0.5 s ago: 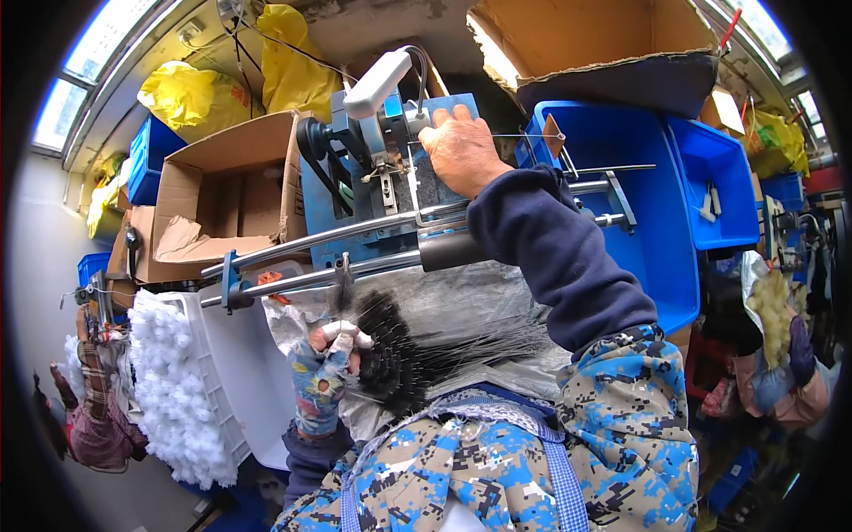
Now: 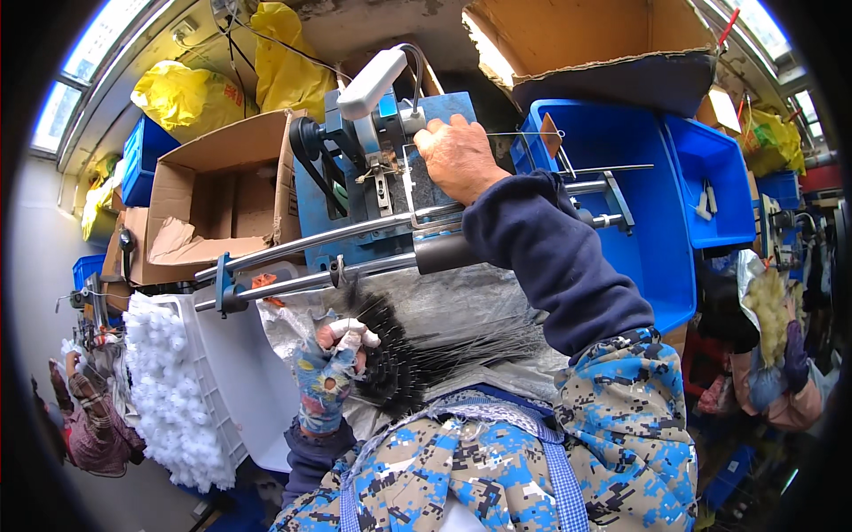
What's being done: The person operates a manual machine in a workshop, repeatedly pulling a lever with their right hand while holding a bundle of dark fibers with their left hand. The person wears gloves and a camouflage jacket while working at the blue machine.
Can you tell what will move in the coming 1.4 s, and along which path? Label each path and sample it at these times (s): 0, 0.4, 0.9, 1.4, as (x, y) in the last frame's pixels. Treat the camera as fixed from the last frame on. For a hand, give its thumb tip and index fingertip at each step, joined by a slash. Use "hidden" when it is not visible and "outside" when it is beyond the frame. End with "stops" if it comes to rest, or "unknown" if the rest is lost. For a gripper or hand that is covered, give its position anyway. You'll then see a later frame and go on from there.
sliding metal lever carriage with dark grip: (449, 253) (449, 253) (451, 250) (378, 263)
right hand: (433, 151)/(429, 147) (428, 150)/(422, 146) (450, 183)/(464, 149) (379, 200)/(398, 150)

